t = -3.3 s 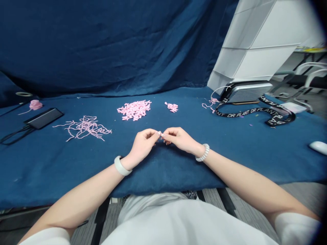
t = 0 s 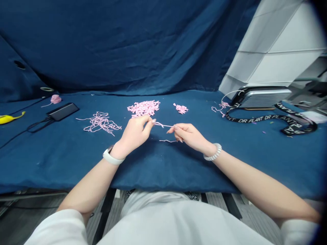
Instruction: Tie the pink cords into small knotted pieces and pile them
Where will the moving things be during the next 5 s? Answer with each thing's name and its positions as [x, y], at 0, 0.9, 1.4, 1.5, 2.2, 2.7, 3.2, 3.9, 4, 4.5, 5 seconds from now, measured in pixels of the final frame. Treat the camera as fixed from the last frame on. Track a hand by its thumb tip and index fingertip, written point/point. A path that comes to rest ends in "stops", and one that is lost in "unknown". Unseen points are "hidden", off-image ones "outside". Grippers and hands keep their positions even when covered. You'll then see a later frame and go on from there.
pink cord: [166, 126] [166, 124] [160, 115] [160, 114] [165, 111] [166, 130] [169, 135] [169, 137] [169, 137] [169, 142] [170, 141]
left hand: [155, 122]/[154, 127] [144, 118]/[143, 119] [126, 108]/[123, 106] [123, 106]/[120, 105] [132, 105]/[130, 103] [150, 120]/[147, 123] [171, 134]/[169, 138] [171, 137]/[168, 141] [171, 137]/[169, 142] [173, 143]/[169, 147] [170, 139]/[167, 146]
right hand: [173, 126]/[168, 135] [177, 124]/[175, 130] [183, 119]/[185, 125] [184, 118]/[186, 122] [201, 105]/[203, 111] [195, 108]/[195, 114] [172, 139]/[169, 142] [173, 138]/[168, 133] [173, 139]/[169, 133] [171, 141]/[169, 135] [173, 139]/[166, 136]

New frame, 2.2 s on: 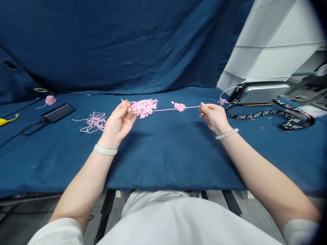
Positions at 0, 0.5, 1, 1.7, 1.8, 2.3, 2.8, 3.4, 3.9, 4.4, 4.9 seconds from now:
pink cord: [162, 110] [164, 129] [167, 134] [167, 136] [167, 136] [168, 141] [168, 140] [168, 136] [166, 135] [166, 136] [174, 128]
left hand: [128, 104]/[126, 102] [146, 120]/[144, 123] [169, 133]/[167, 137] [170, 136]/[167, 140] [170, 136]/[167, 141] [171, 142]/[168, 147] [169, 138]/[165, 146] [170, 136]/[166, 145] [168, 134]/[164, 142] [170, 134]/[164, 142] [167, 132]/[166, 139]
right hand: [199, 103]/[201, 109] [193, 105]/[193, 112] [170, 138]/[167, 141] [172, 137]/[166, 132] [171, 138]/[167, 132] [169, 140]/[167, 134] [171, 138]/[164, 135] [169, 135]/[170, 139] [168, 134]/[163, 134] [166, 134]/[165, 136] [189, 114]/[191, 117]

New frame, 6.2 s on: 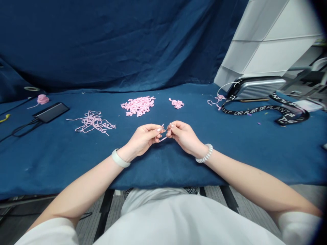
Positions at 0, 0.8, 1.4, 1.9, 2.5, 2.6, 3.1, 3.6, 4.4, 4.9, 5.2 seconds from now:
pink cord: [163, 139] [165, 137] [166, 137] [163, 141] [162, 140] [162, 141] [161, 145] [160, 148] [165, 134] [165, 137] [168, 139]
left hand: [163, 131]/[164, 129] [166, 133]/[162, 135] [168, 134]/[163, 137] [165, 128]/[163, 134] [167, 131]/[163, 139] [167, 131]/[163, 140] [168, 136]/[165, 143] [168, 138]/[165, 145] [168, 136]/[166, 141] [170, 143]/[168, 148] [171, 142]/[170, 144]
right hand: [168, 124]/[169, 129] [169, 126]/[169, 129] [169, 126]/[167, 129] [165, 128]/[164, 131] [164, 130]/[162, 132] [164, 131]/[162, 133] [163, 135]/[162, 139] [164, 137]/[163, 139] [172, 120]/[170, 126] [163, 137]/[170, 150] [165, 132]/[173, 141]

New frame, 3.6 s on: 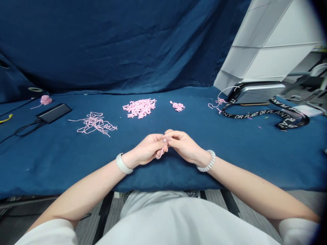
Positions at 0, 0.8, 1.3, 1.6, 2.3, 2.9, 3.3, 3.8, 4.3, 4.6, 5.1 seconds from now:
pink cord: [162, 150] [167, 136] [166, 140] [170, 142] [168, 138] [171, 135] [165, 138] [165, 133] [165, 138] [165, 140] [165, 146]
left hand: [170, 140]/[166, 148] [169, 138]/[168, 143] [171, 145]/[169, 151] [172, 145]/[171, 146] [170, 140]/[165, 142] [166, 140]/[168, 144] [165, 138]/[168, 143] [163, 132]/[163, 131] [168, 137]/[161, 136] [168, 139]/[164, 140] [172, 151]/[166, 150]
right hand: [166, 140]/[165, 142] [174, 122]/[171, 128] [165, 139]/[172, 152] [167, 134]/[174, 144] [169, 130]/[174, 138] [173, 124]/[180, 134] [165, 130]/[169, 141] [168, 126]/[170, 137] [167, 132]/[169, 138] [167, 135]/[169, 141] [161, 143]/[167, 146]

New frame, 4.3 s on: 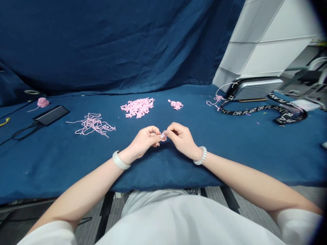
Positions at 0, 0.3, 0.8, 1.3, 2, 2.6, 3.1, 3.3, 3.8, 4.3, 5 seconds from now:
pink cord: [163, 137] [164, 139] [164, 145] [168, 143] [165, 138] [162, 136] [163, 136] [164, 138] [165, 142] [165, 145] [164, 142]
left hand: [166, 136]/[159, 136] [166, 138]/[162, 139] [170, 150]/[165, 149] [170, 144]/[166, 144] [167, 137]/[162, 139] [164, 133]/[157, 137] [164, 134]/[158, 138] [165, 136]/[160, 139] [168, 139]/[163, 141] [168, 141]/[165, 144] [159, 133]/[159, 132]
right hand: [165, 131]/[167, 137] [165, 134]/[167, 140] [159, 142]/[165, 145] [165, 132]/[172, 148] [166, 133]/[169, 140] [166, 140]/[163, 143] [166, 136]/[164, 138] [166, 137]/[164, 139] [167, 142]/[165, 144] [169, 143]/[167, 146] [166, 142]/[168, 145]

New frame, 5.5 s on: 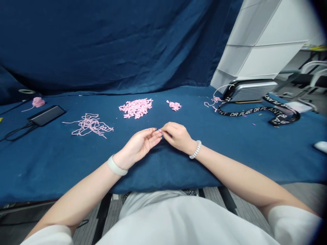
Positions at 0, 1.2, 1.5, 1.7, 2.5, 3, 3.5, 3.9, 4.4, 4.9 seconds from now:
pink cord: [160, 131] [160, 132] [160, 131] [160, 132] [159, 132] [158, 130] [158, 133] [159, 131] [160, 130] [180, 105]
left hand: [154, 131]/[156, 130] [160, 133]/[161, 132] [158, 130]/[158, 131] [161, 133]/[159, 131] [160, 132]/[157, 136] [156, 129]/[154, 133] [160, 133]/[158, 137] [158, 131]/[156, 135] [152, 126]/[155, 128] outside
right hand: [163, 132]/[161, 135] [160, 132]/[160, 134] [160, 132]/[160, 132] [160, 132]/[160, 133] [160, 133]/[160, 134] [161, 131]/[161, 134] [159, 132]/[163, 139] [162, 128]/[163, 136] [163, 129]/[164, 133] [183, 103]/[184, 108]

